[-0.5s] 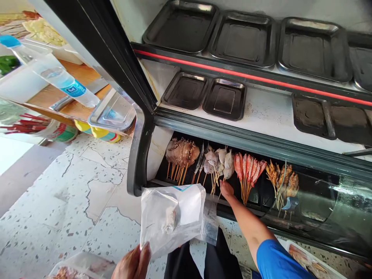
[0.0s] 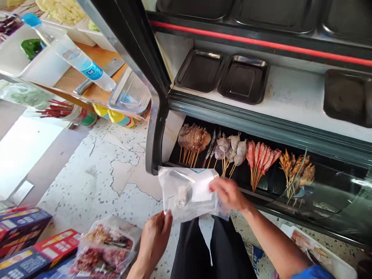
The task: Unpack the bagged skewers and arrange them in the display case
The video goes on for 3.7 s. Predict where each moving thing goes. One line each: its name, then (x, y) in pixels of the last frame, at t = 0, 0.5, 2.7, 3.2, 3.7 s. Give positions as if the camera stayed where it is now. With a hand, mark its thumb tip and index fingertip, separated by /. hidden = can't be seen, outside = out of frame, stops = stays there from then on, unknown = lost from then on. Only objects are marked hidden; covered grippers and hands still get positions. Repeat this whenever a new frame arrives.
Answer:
single pale fish skewer: (182, 195) (183, 200) hidden (220, 152) (220, 152)
left hand: (171, 211)/(165, 228) (177, 212)/(177, 227) unknown
right hand: (214, 183)/(211, 185) (199, 197)/(198, 200) unknown

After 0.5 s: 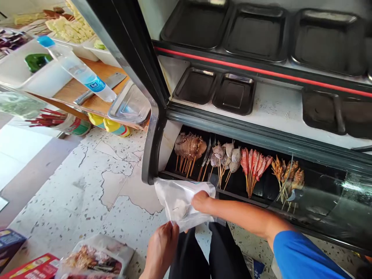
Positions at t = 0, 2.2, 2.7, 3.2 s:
single pale fish skewer: (180, 208) hidden (216, 159) (216, 159)

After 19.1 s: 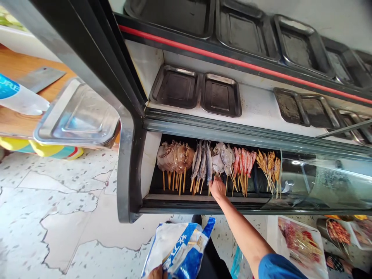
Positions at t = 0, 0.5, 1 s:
right hand: (212, 180)/(214, 180) (203, 181)/(205, 181) (198, 199)/(200, 196)

